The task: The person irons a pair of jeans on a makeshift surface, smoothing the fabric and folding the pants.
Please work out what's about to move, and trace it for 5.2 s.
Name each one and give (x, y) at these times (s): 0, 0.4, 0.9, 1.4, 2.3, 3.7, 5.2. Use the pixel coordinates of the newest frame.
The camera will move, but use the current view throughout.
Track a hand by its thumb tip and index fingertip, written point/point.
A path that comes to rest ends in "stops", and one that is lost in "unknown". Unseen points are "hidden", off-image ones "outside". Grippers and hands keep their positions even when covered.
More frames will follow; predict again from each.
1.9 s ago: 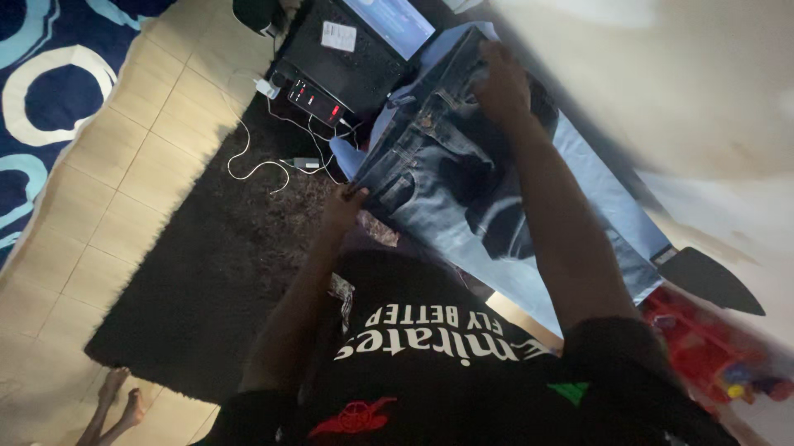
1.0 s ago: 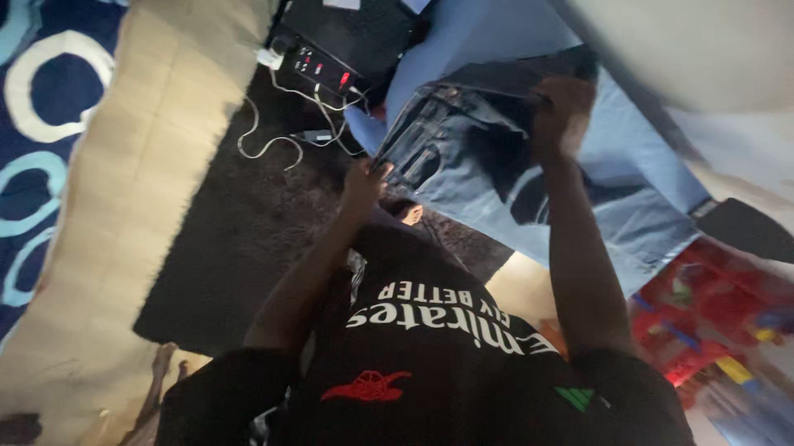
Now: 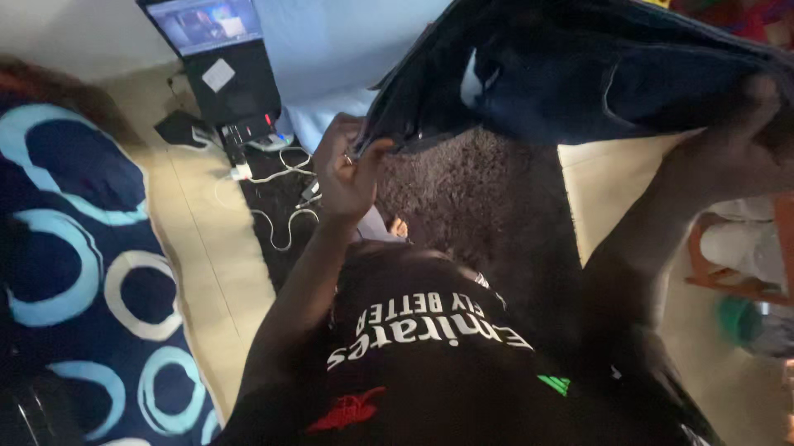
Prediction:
blue denim jeans: (558, 81) (555, 136) (504, 229) (486, 233) (449, 210) (572, 165) (790, 104)
left hand: (383, 159)/(374, 147) (361, 177)/(351, 172) (275, 273)/(255, 233) (317, 264)/(287, 245) (294, 213)/(279, 212) (486, 216)/(467, 206) (704, 118)/(693, 104)
right hand: (747, 96)/(772, 88) (773, 170)/(784, 154) (780, 209)/(770, 209) (700, 245)/(690, 226) (612, 211)/(610, 203) (707, 222)/(725, 228) outside

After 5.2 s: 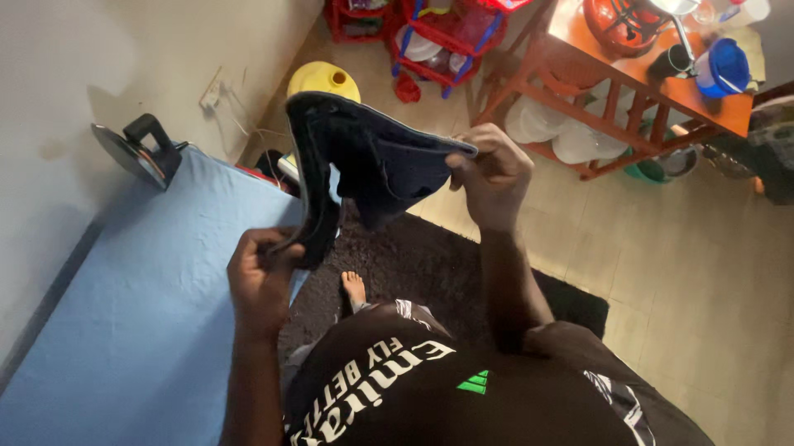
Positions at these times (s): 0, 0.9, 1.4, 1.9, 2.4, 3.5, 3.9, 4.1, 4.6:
blue denim jeans: (366, 155) (400, 176) (381, 100) (197, 293) (156, 328) (183, 321) (222, 279) (210, 281) (216, 261)
right hand: (445, 152)/(457, 147) (475, 134)/(488, 135) (508, 145)/(523, 131) outside outside outside (287, 400)/(274, 380) (299, 282)/(283, 259) (343, 171)/(350, 132)

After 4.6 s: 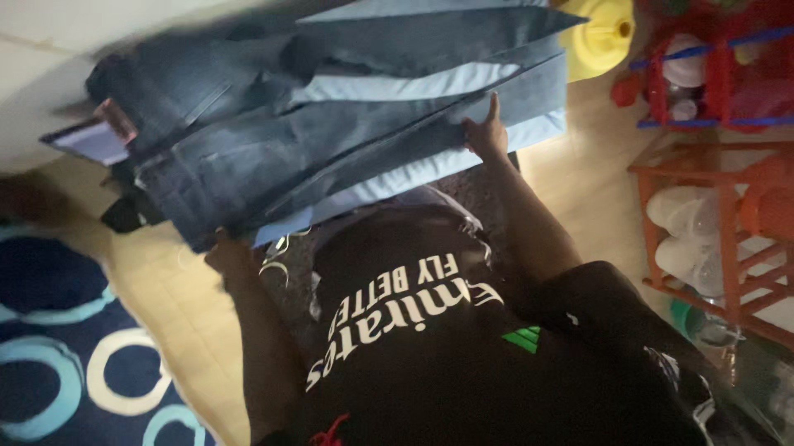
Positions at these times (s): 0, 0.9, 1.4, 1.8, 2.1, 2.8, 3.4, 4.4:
blue denim jeans: (310, 118) (309, 104) (316, 99) (317, 92) (318, 93) (313, 105) (309, 122) (305, 137)
left hand: (259, 240)/(231, 237) (260, 205)/(253, 213) (275, 213)/(261, 216) (272, 216)/(260, 227) (287, 219)/(278, 219) (271, 216)/(271, 214) (260, 234)/(267, 230) (248, 252)/(253, 247)
right hand: (464, 123)/(498, 94) (570, 51)/(576, 49) (536, 106)/(540, 102) (516, 77)/(537, 58) (516, 71)/(529, 51) (513, 33)/(519, 18) (543, 8)/(542, 9) (457, 84)/(465, 67)

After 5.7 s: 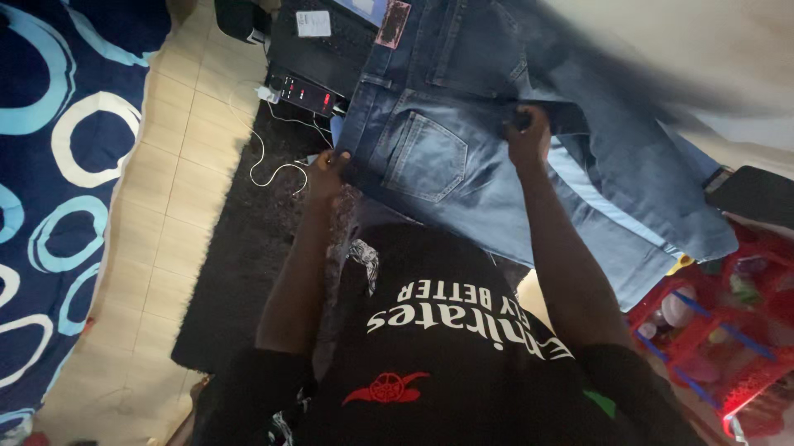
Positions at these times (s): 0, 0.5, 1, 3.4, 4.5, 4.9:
blue denim jeans: (527, 142) (526, 150) (524, 165) (541, 175) (541, 175) (555, 186)
clothes iron: (754, 196) (754, 196) (754, 196) hidden (707, 376) (707, 376)
left hand: (345, 153)/(342, 154) (385, 93)/(370, 94) (374, 109)/(355, 97) (510, 232)/(524, 191) (505, 230)/(520, 191) (519, 179)/(499, 169)

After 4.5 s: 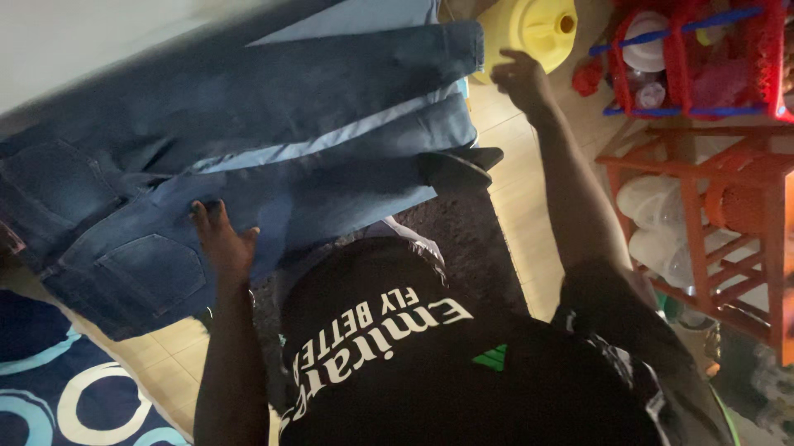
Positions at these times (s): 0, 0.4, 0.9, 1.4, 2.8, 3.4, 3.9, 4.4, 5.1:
blue denim jeans: (236, 161) (247, 161) (256, 167) (266, 160) (282, 129) (295, 149) (336, 144) (338, 152) (334, 174)
left hand: (259, 230)/(218, 202) (187, 205)/(193, 202) (160, 213)/(169, 210) (180, 193)/(172, 199) (171, 187)/(156, 191) (212, 203)/(177, 183) (196, 205)/(184, 205) (194, 216)/(182, 217) (262, 245)/(240, 222)
right hand: (495, 82)/(501, 56) (490, 19)/(493, 17) (518, 89)/(530, 55) (558, 136)/(562, 126) outside (365, 181)/(355, 164) (290, 176)/(286, 154) (288, 156)/(288, 153) (353, 225)/(355, 194)

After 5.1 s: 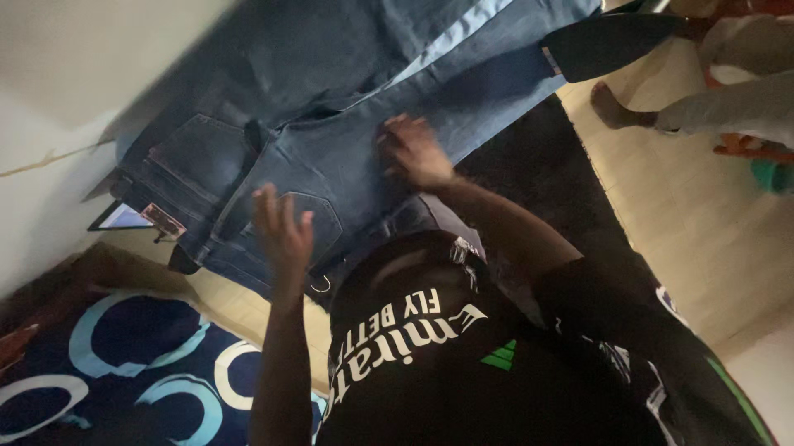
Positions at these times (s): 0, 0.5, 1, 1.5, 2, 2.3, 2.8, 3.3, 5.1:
clothes iron: (608, 43) (608, 43) (608, 43) (608, 43) (655, 44) (634, 33) (610, 20) (567, 51) (436, 112)
left hand: (304, 212)/(276, 193) (331, 208)/(293, 186) (331, 196)/(295, 179) (352, 191)/(295, 167) (360, 177)/(301, 149) (359, 160)/(301, 132) (359, 164)/(306, 137) (431, 179)/(390, 160) (379, 223)/(356, 207)
right hand: (391, 170)/(386, 135) (454, 123)/(471, 88) (567, 88)/(590, 77) (599, 65)/(628, 17) (610, 33)/(615, 26) (579, 40)/(578, 36) (552, 37)/(551, 17) (519, 67)/(510, 50) (422, 105)/(420, 75)

